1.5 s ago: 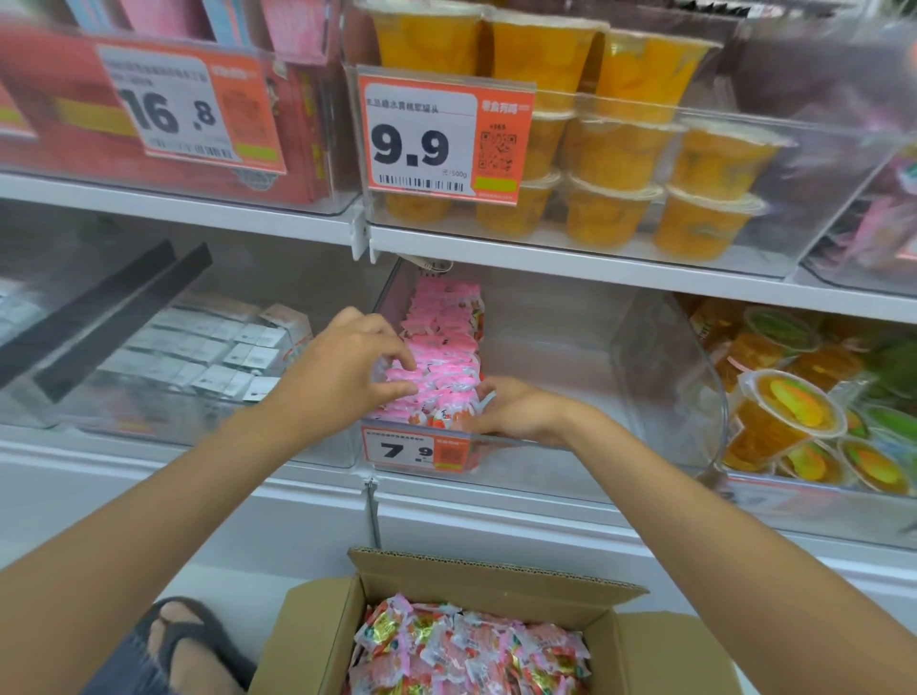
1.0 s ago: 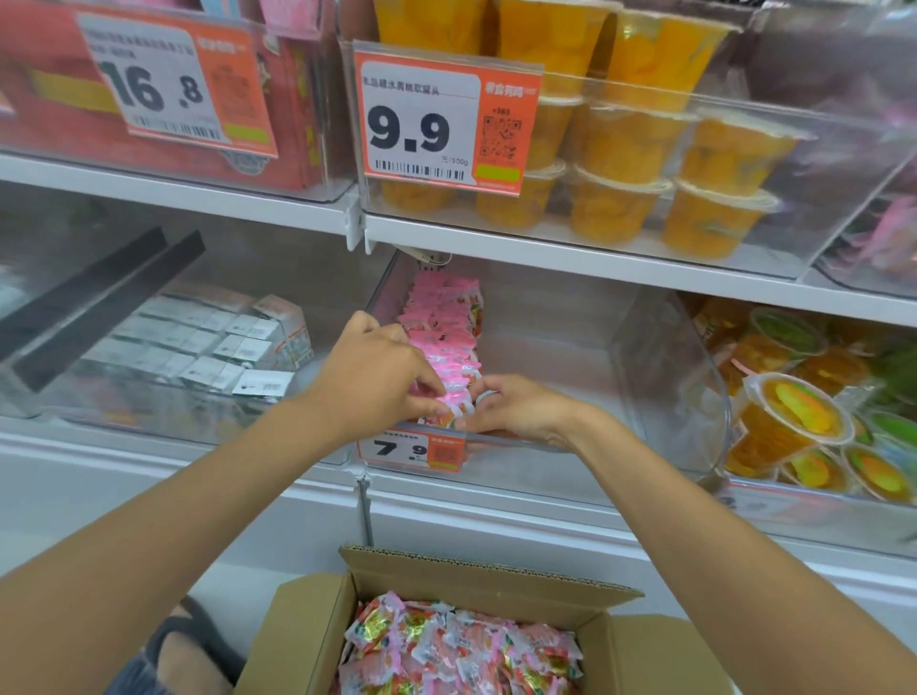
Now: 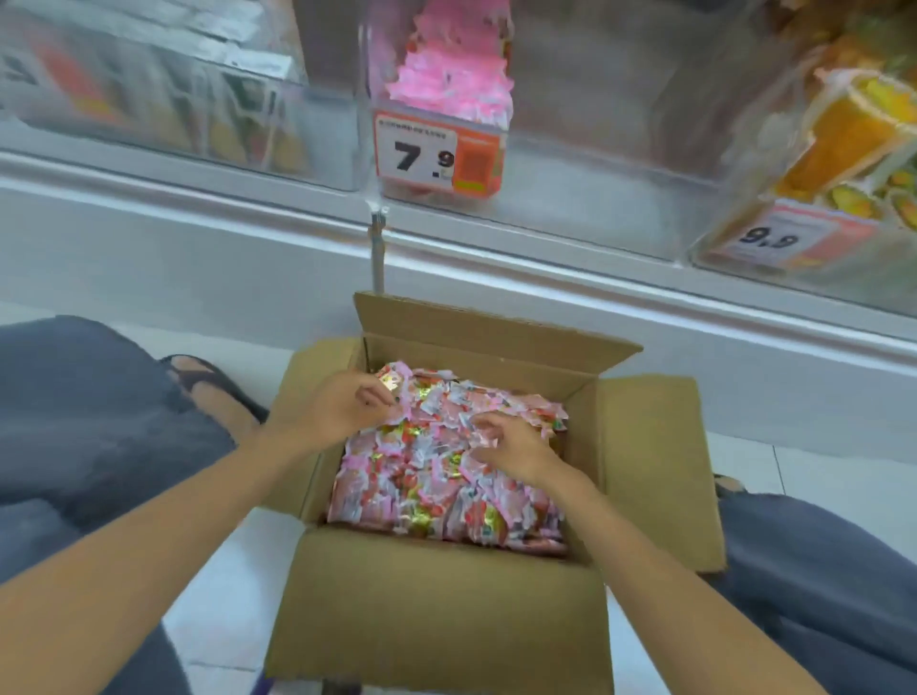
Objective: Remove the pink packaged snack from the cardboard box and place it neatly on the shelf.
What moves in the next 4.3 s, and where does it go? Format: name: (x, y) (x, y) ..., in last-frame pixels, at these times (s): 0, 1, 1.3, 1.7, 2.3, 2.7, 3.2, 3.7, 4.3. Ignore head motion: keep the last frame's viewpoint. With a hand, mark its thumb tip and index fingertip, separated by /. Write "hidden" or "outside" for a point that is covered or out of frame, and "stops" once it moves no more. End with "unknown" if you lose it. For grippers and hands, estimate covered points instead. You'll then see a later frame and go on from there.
bunch of pink snack packets: (391, 381) (347, 373) (351, 369) (358, 387) (375, 384) (355, 383) (350, 382) (405, 357) (564, 101)
left hand: (391, 414)/(394, 409) (353, 390)/(346, 379) (360, 382)/(365, 374) (364, 401)/(365, 384) (367, 395)/(371, 377) (356, 402)/(359, 379) (357, 402)/(358, 378) (398, 371)/(402, 349) (556, 173)/(552, 129)
right hand: (467, 453)/(471, 424) (398, 433)/(392, 409) (407, 404)/(410, 420) (395, 409)/(393, 396) (413, 384)/(409, 398) (390, 428)/(395, 417) (377, 458)/(394, 444) (427, 350)/(427, 332) (535, 126)/(524, 109)

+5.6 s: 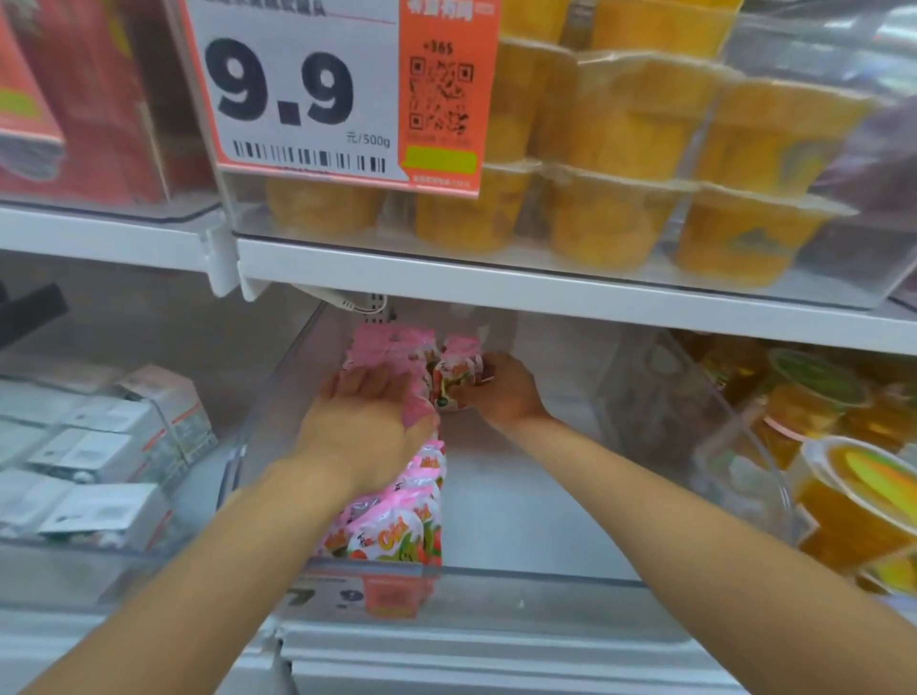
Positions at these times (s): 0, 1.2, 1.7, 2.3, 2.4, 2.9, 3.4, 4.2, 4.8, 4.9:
left hand: (432, 417)/(412, 362) (412, 526)/(386, 414) (366, 563)/(346, 441) (336, 595)/(334, 484) (342, 617)/(340, 465) (368, 562)/(349, 469) outside outside outside outside
right hand: (449, 395)/(465, 376) (419, 361)/(390, 411) (403, 566)/(399, 534) (381, 529)/(404, 523) (398, 473)/(453, 455) (420, 467)/(445, 421) outside outside outside outside

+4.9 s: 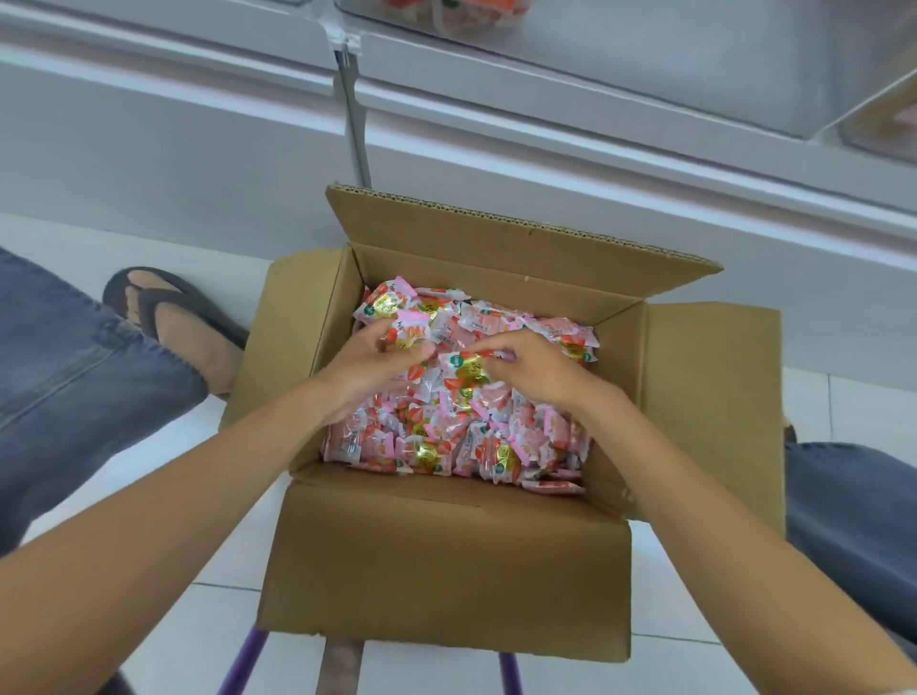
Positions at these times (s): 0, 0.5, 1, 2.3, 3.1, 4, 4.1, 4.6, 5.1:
bunch of pink snack packets: (408, 337) (411, 356) (427, 349) outside outside outside outside outside outside
left hand: (441, 344)/(397, 315) (416, 376)/(411, 355) (410, 361)/(414, 339) outside outside outside outside outside outside
right hand: (480, 359)/(460, 348) (464, 417)/(496, 371) (482, 339)/(472, 350) outside outside outside outside outside outside

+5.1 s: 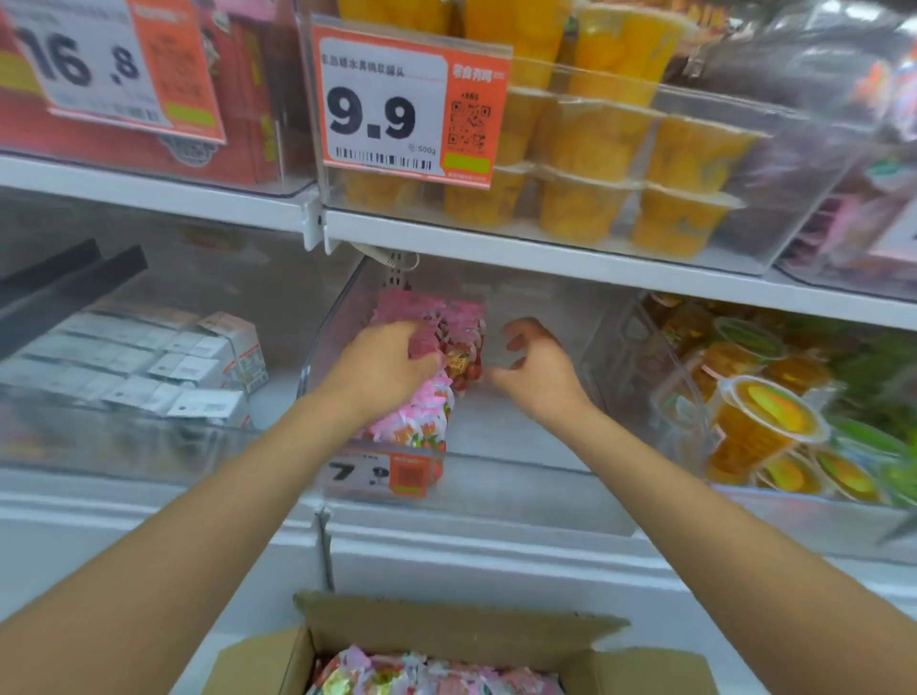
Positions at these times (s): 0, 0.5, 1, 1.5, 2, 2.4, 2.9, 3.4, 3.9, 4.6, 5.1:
bunch of pink snack packets: hidden hidden hidden outside outside outside outside outside (451, 600) (512, 363) (471, 378)
left hand: (439, 357)/(430, 345) outside outside outside outside outside/(359, 691) outside/(393, 672) outside/(423, 632) (436, 620)/(455, 561) (463, 336)/(453, 323) (473, 361)/(461, 344)
right hand: (479, 372)/(502, 340) outside outside/(452, 690) outside outside outside outside outside/(463, 634) (486, 591)/(471, 548) (504, 368)/(495, 365) (444, 400)/(460, 389)

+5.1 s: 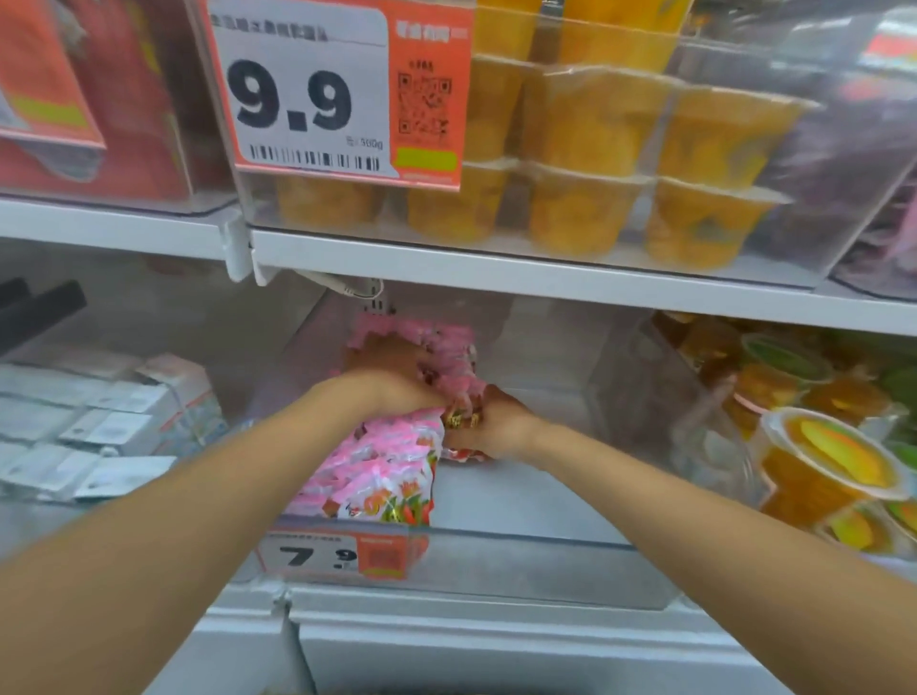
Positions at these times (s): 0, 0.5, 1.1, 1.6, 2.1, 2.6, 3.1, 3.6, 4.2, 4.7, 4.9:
bunch of pink snack packets: (461, 413) (463, 404) (458, 416) (458, 411) (458, 406) (458, 422) (452, 470) hidden hidden hidden hidden
left hand: (462, 393)/(448, 373) (450, 387)/(446, 359) (456, 401)/(458, 355) (431, 382)/(465, 352) (435, 383)/(442, 375) (423, 373)/(425, 362) (420, 675)/(411, 678) outside outside outside outside
right hand: (431, 440)/(448, 426) (428, 428)/(461, 393) (436, 452)/(444, 439) (432, 444)/(453, 433) (437, 446)/(450, 427) (471, 432)/(482, 414) (480, 673)/(463, 656) outside outside outside outside

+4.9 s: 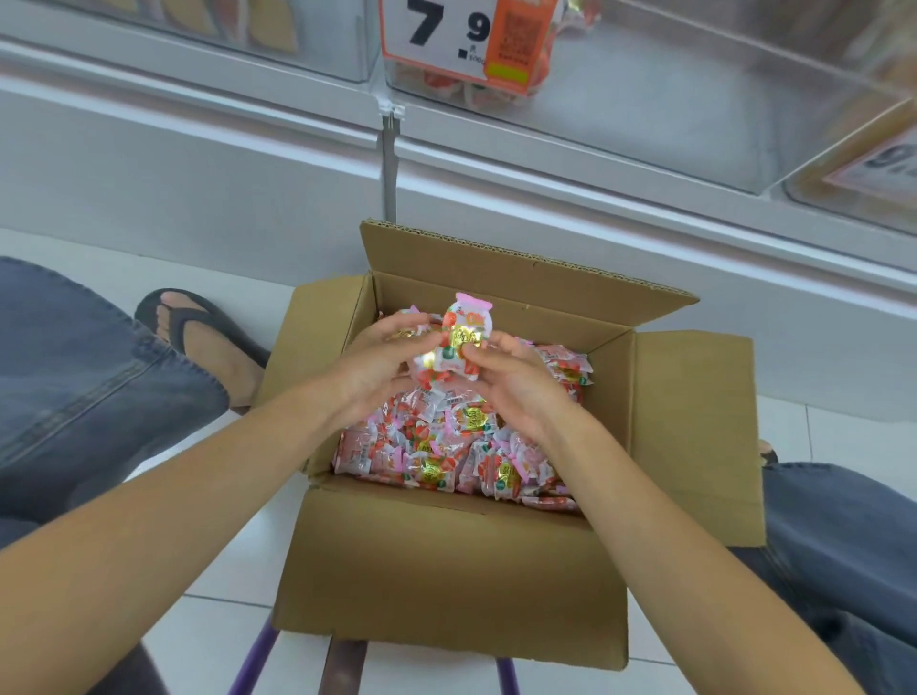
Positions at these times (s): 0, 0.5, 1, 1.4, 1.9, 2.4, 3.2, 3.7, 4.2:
bunch of pink snack packets: (453, 341) (407, 370) (436, 381) (398, 364) (399, 353) (469, 258) outside outside outside
left hand: (443, 340)/(442, 321) (422, 385)/(415, 357) (436, 356)/(424, 351) (413, 382)/(414, 364) (412, 371)/(402, 343) (493, 306)/(501, 247) outside outside outside
right hand: (458, 351)/(458, 340) (469, 425)/(457, 392) (441, 374)/(455, 385) (435, 430)/(430, 411) (457, 384)/(459, 383) (490, 266)/(488, 248) outside (598, 25)/(587, 5) (586, 1)/outside

